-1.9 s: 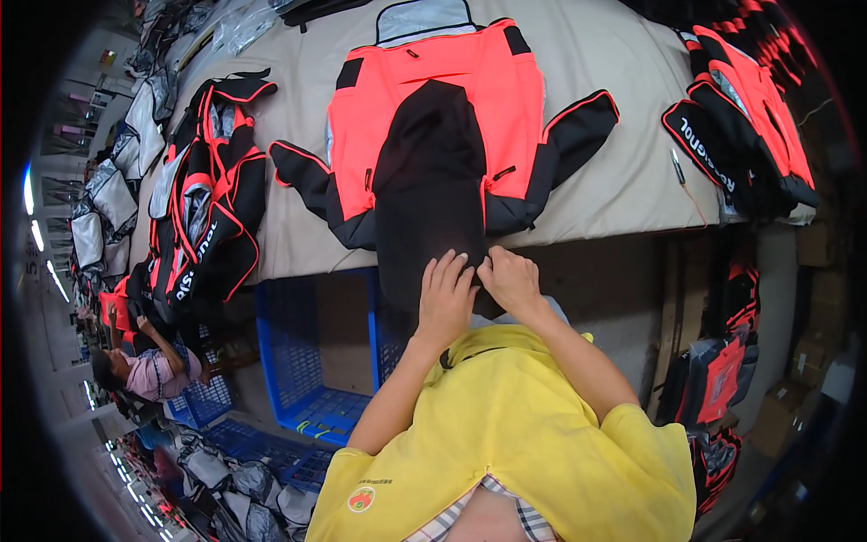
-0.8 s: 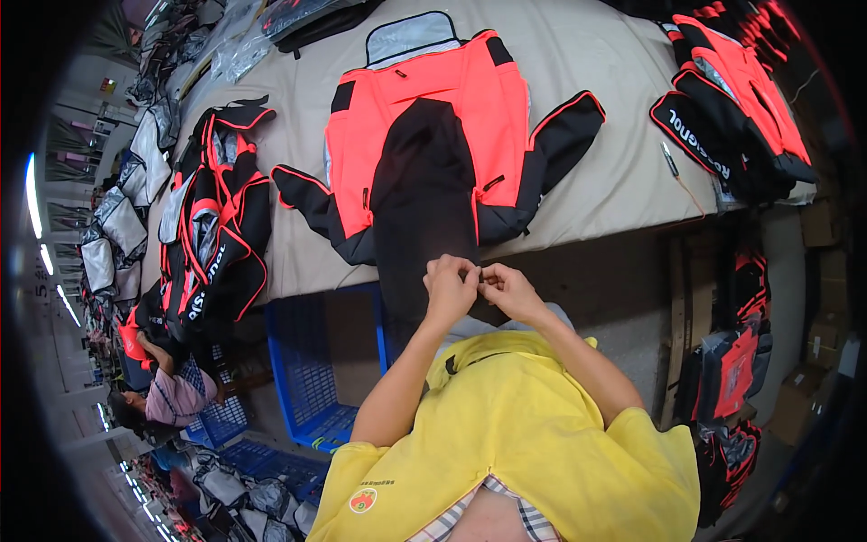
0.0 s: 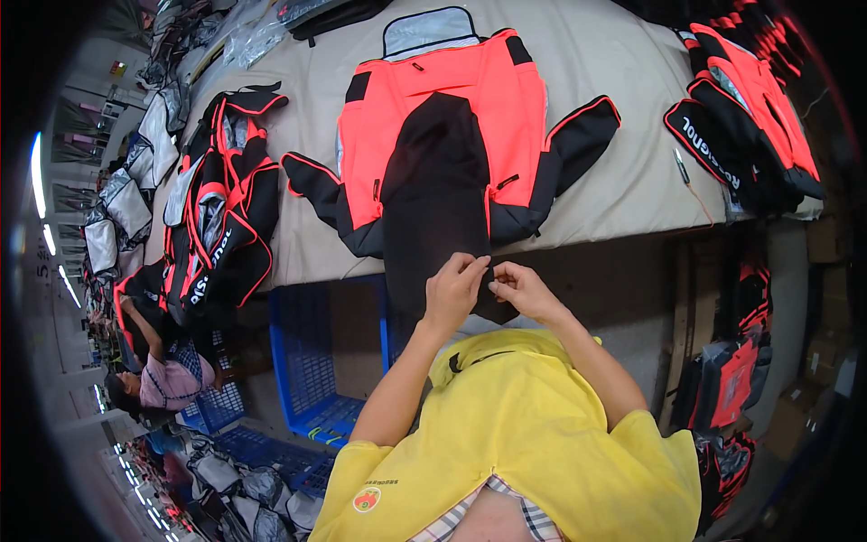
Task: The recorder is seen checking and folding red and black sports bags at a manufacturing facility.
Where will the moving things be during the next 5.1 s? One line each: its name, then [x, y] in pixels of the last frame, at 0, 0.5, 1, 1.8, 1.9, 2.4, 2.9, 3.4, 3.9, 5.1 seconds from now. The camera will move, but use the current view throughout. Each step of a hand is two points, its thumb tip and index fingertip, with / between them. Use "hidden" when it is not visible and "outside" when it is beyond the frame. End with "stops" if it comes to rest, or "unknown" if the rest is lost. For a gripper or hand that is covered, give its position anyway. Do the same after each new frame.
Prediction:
right hand: [490, 286]/[487, 281] [488, 261]/[494, 253] [492, 261]/[493, 254] [491, 264]/[487, 263] [490, 264]/[487, 263] [488, 266]/[483, 265] [490, 266]/[485, 269] stops

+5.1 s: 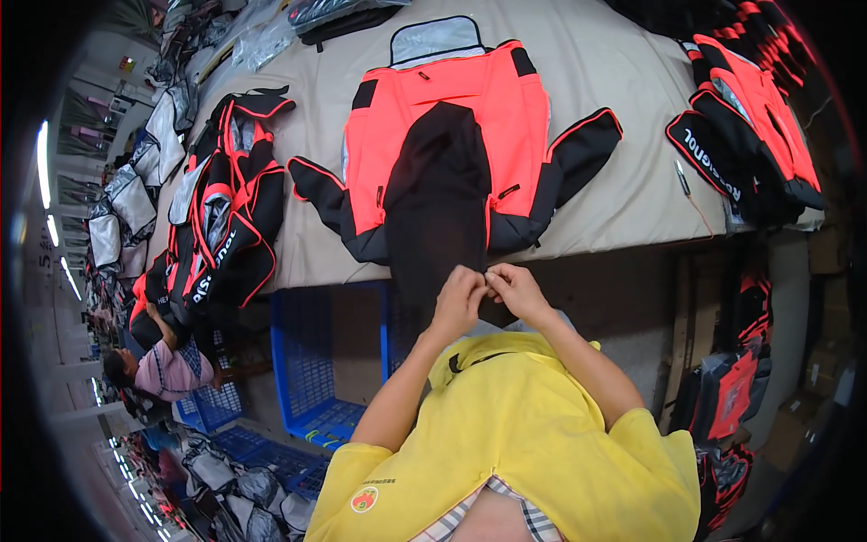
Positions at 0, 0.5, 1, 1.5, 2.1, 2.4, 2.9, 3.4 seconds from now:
red and black backpack with shield logo: [446, 157] [421, 142] [421, 142] [421, 142] [421, 142] [421, 142] [428, 144] [448, 149]
left hand: [482, 284]/[477, 283] [433, 291]/[434, 295] [397, 312]/[397, 322] [367, 295]/[378, 295] [371, 295]/[376, 304] [341, 306]/[354, 311] [352, 212]/[341, 205] [389, 228]/[375, 213]
right hand: [488, 276]/[484, 280] [492, 266]/[491, 273] [393, 187]/[385, 185] [85, 436]/[99, 479] [149, 320]/[141, 356] [432, 149]/[402, 162] [426, 168]/[436, 147] [441, 157]/[453, 142]

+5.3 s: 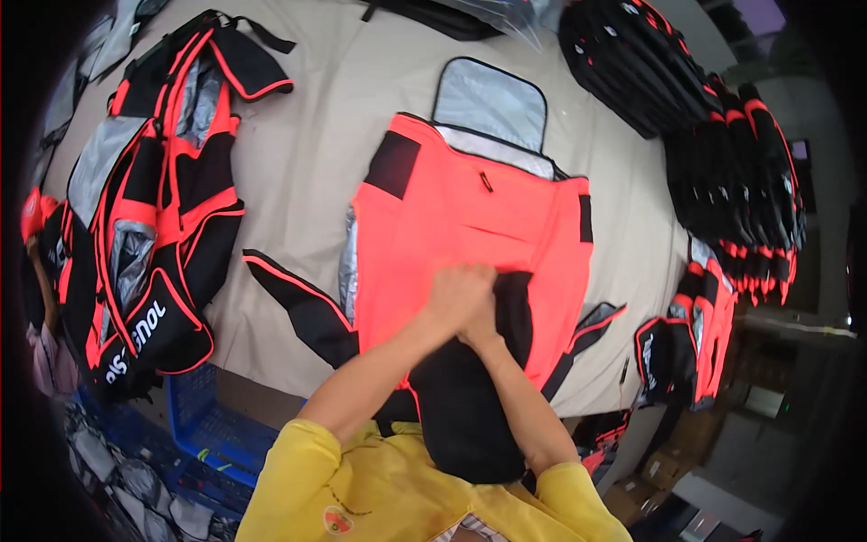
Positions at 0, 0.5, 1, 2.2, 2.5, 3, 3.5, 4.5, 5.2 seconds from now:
red and black backpack with shield logo: [467, 271] [477, 271] [481, 289] [469, 270] [459, 267] [469, 268] [468, 274] [465, 268] [469, 287]
left hand: [480, 287]/[479, 274] [454, 281]/[476, 262] [472, 300]/[470, 271] [482, 303]/[478, 299] [479, 265]/[469, 239] [448, 226]/[435, 184] [420, 250]/[412, 211] [433, 228]/[420, 194] [462, 321]/[449, 316]
right hand: [443, 306]/[446, 285] [480, 291]/[470, 283] [522, 382]/[513, 367] [446, 333]/[454, 330] [470, 302]/[479, 303] [507, 241]/[531, 221] [450, 194]/[465, 192] [502, 207]/[513, 219] [497, 334]/[503, 323]

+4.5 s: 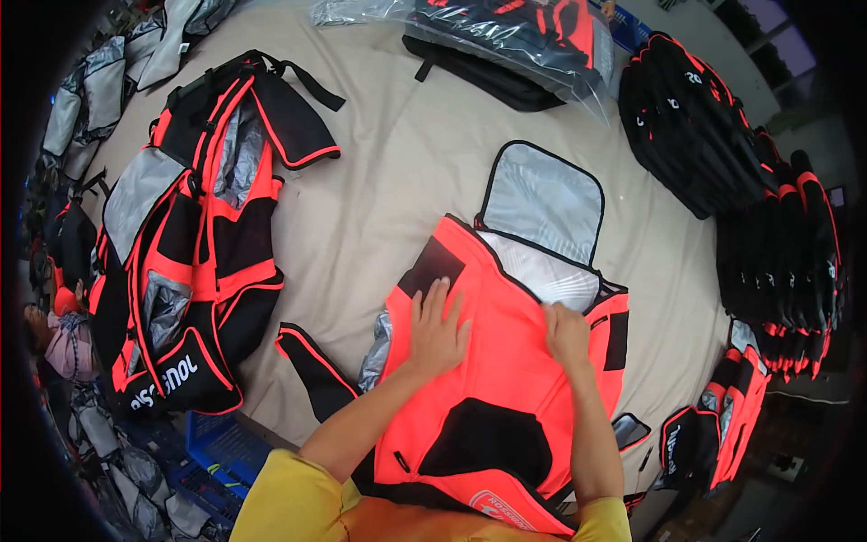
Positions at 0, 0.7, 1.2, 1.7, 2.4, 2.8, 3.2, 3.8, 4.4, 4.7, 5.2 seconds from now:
red and black backpack with shield logo: [499, 373] [500, 390] [504, 393] [523, 396] [516, 403] [511, 403] [514, 399] [498, 369] stops
left hand: [471, 326]/[461, 290] [488, 421]/[476, 414] [488, 416]/[469, 408] [552, 338]/[541, 331] [565, 339]/[570, 333] [566, 344]/[571, 339] [543, 359]/[548, 335] [419, 399]/[415, 369] [418, 395]/[414, 365] [425, 391]/[418, 362] [439, 486]/[437, 462]
right hand: [545, 306]/[554, 318] [520, 436]/[527, 427] [498, 425]/[509, 427] [460, 422]/[475, 429] [435, 431]/[447, 433] [434, 431]/[449, 432] [479, 419]/[498, 412] [489, 340]/[516, 308] [534, 393]/[532, 373] [531, 448]/[537, 423] [463, 458]/[478, 436]

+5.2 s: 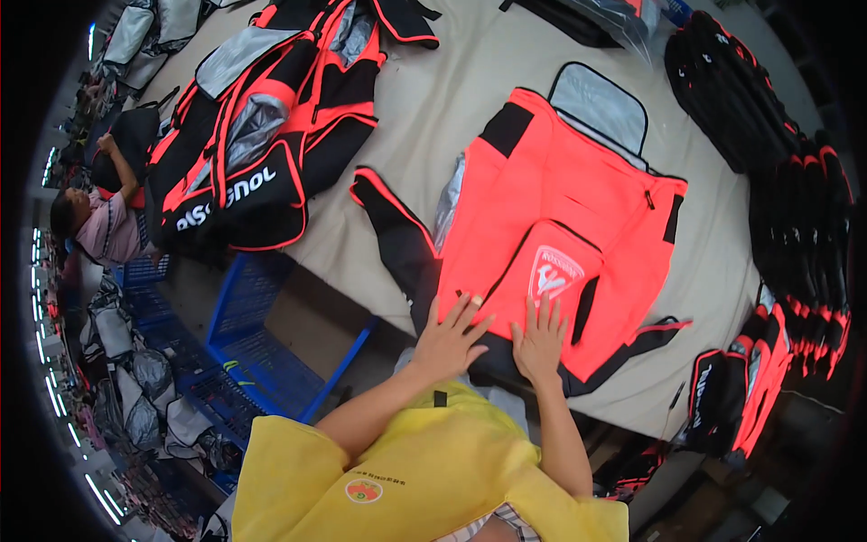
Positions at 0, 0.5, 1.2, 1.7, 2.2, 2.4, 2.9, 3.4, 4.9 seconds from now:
thread snips with orange cord: [676, 397] [676, 397] [676, 397] [670, 390] [665, 393] [669, 382] [483, 268] [432, 250] [424, 250]
left hand: [489, 345]/[492, 314] [415, 321]/[395, 303] [412, 277]/[412, 275] [412, 298]/[406, 300] [444, 255]/[438, 236] [455, 265]/[446, 239] [453, 286]/[447, 284] [458, 276]/[468, 269] [454, 270]/[447, 268]
right hand: [515, 322]/[533, 296] [536, 395]/[537, 386] [587, 429]/[588, 424] [664, 395]/[670, 395] [666, 389]/[660, 390] [678, 384]/[675, 376] [500, 283]/[501, 277] [457, 268]/[467, 253] [458, 269]/[463, 266]

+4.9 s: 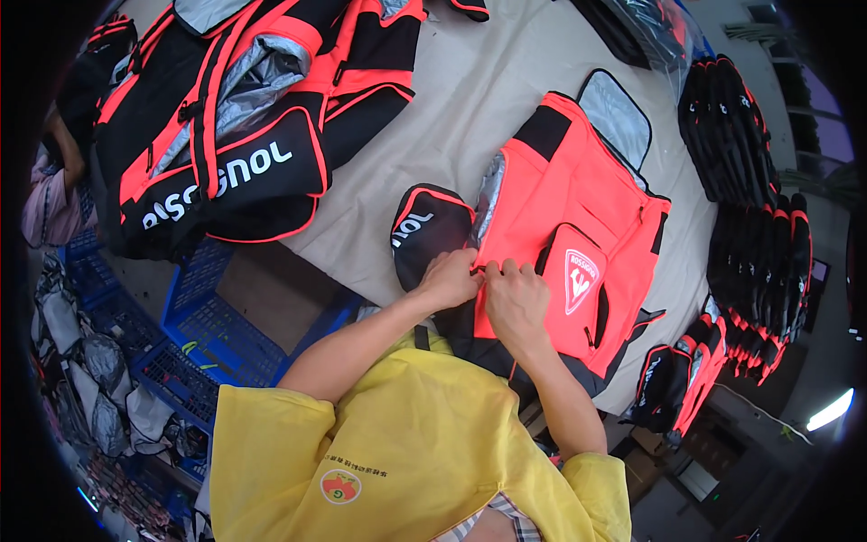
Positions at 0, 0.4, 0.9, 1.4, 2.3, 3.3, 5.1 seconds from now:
red and black backpack with shield logo: [569, 244] [568, 246] [564, 250] [564, 249] [550, 253] [555, 242] [777, 364]
thread snips with orange cord: [481, 270] [506, 289] [556, 406] [564, 444] [625, 370] [633, 379] [633, 379]
left hand: [481, 275]/[470, 269] [484, 276]/[473, 265] [485, 273]/[473, 254] [478, 252]/[470, 251] [354, 338]/[354, 332] [424, 295]/[394, 283] [539, 381]/[527, 370]
right hand: [494, 280]/[499, 278] [504, 293]/[503, 281] [562, 412]/[554, 403] [580, 440]/[577, 433] [628, 365]/[624, 360] [573, 367]/[566, 360] [759, 485]/[763, 481]

